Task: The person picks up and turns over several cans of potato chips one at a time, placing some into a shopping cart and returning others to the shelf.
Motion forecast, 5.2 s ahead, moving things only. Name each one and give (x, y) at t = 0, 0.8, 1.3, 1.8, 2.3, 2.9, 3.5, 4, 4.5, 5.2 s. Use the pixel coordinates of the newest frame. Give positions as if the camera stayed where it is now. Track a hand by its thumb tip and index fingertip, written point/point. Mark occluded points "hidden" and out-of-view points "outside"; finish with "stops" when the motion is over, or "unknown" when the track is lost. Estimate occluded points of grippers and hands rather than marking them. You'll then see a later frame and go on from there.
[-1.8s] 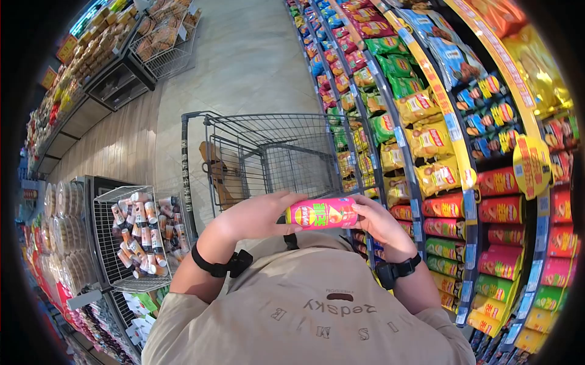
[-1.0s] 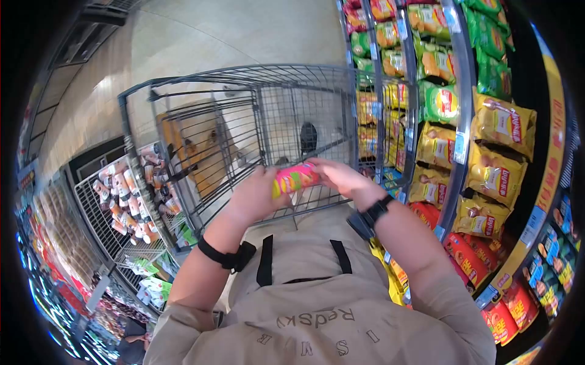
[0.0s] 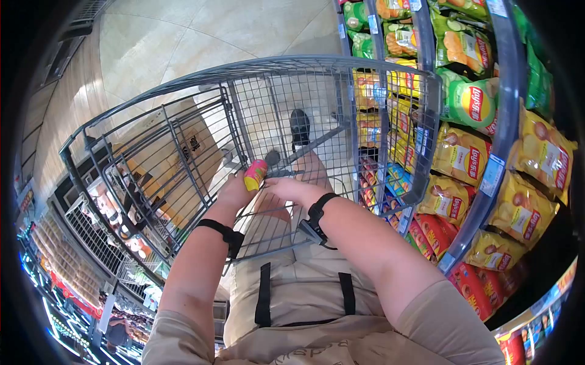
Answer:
pink Lay's chip can with yellow lid: (255, 174) (251, 186) stops
left hand: (256, 193)/(242, 174) (204, 275)/(197, 255) (256, 289)/(265, 270) (366, 328)/(383, 314) (413, 361)/(427, 357) outside outside outside outside outside
right hand: (265, 191)/(262, 183) (387, 252)/(376, 243) (388, 304)/(383, 296) (392, 343)/(393, 336) outside/(408, 359) outside outside outside outside outside

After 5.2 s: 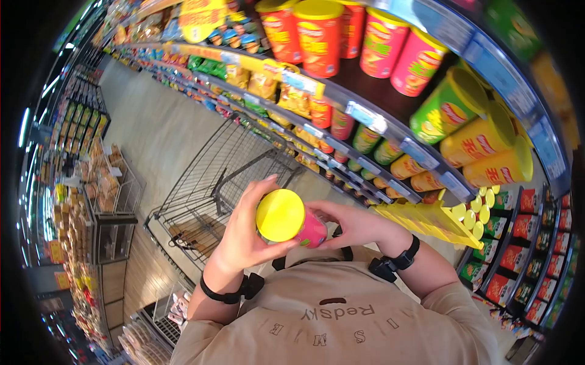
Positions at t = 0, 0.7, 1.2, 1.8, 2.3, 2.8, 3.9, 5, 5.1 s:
pink Lay's chip can with yellow lid: (292, 220) (185, 234) (184, 239) (213, 212) (227, 209) (232, 211) (232, 217) stops
left hand: (296, 245)/(274, 180) (171, 252)/(163, 228) (172, 259)/(167, 241) (203, 216)/(198, 211) (227, 213)/(219, 211) (234, 215)/(227, 214) (173, 262)/(170, 258) (213, 228)/(213, 217) (233, 222)/(235, 210)
right hand: (320, 252)/(299, 206) (188, 219)/(194, 214) (189, 217)/(194, 223) (224, 202)/(225, 206) (230, 204)/(232, 207) (231, 211)/(232, 214) (212, 195)/(215, 199) (314, 230)/(310, 223) (348, 246)/(343, 237)

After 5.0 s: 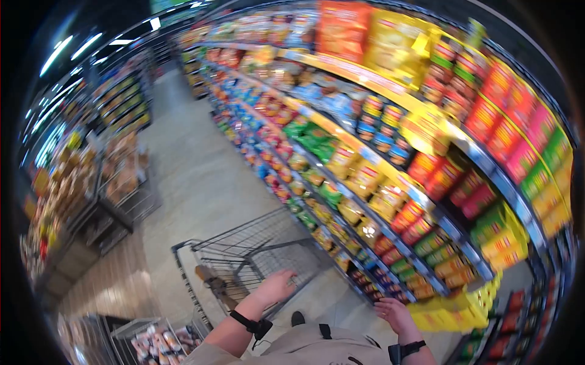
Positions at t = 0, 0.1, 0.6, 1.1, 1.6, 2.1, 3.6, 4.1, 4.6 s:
green Lay's chip can with yellow lid: (492, 224) (492, 224) (492, 224) (492, 224) (492, 224) (489, 233) (414, 325) (313, 312) (251, 312)
left hand: (294, 287)/(295, 277) (326, 287)/(327, 277) (412, 306)/(418, 295) (459, 278)/(466, 264) (486, 233)/(489, 207) (488, 238)/(490, 223) (415, 339)/(433, 302) (297, 332)/(288, 295) (236, 325)/(231, 302)
right hand: (388, 305)/(382, 300) (408, 319)/(403, 313) (444, 353)/(440, 347) (462, 324)/(461, 314) (489, 274)/(494, 251) (492, 267)/(494, 245) (416, 345)/(407, 323) (345, 312)/(332, 306) (272, 302)/(274, 302)

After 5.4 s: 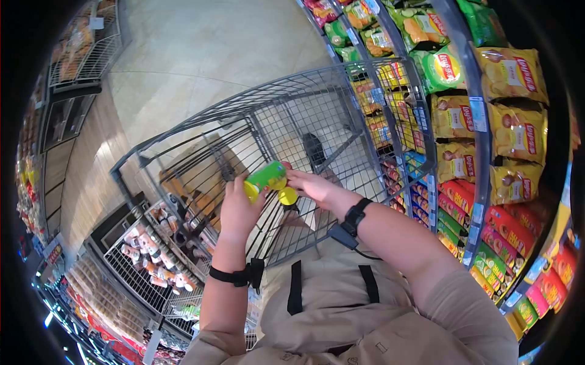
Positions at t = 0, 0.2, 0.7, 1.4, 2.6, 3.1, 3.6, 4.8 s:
green Lay's chip can with yellow lid: (265, 180) (265, 158) (272, 152) (275, 160) stops
left hand: (265, 191)/(245, 176) (268, 168)/(250, 156) (277, 162)/(259, 151) (249, 217)/(237, 197) (267, 300)/(266, 275) (363, 300)/(373, 278) (415, 310)/(425, 294) (425, 309)/(434, 293)
right hand: (286, 180)/(282, 174) (277, 173)/(272, 167) (280, 165)/(274, 159) (316, 176)/(311, 168) (396, 290)/(395, 279) (415, 314)/(415, 305) (426, 323)/(427, 315) (436, 317)/(437, 310)

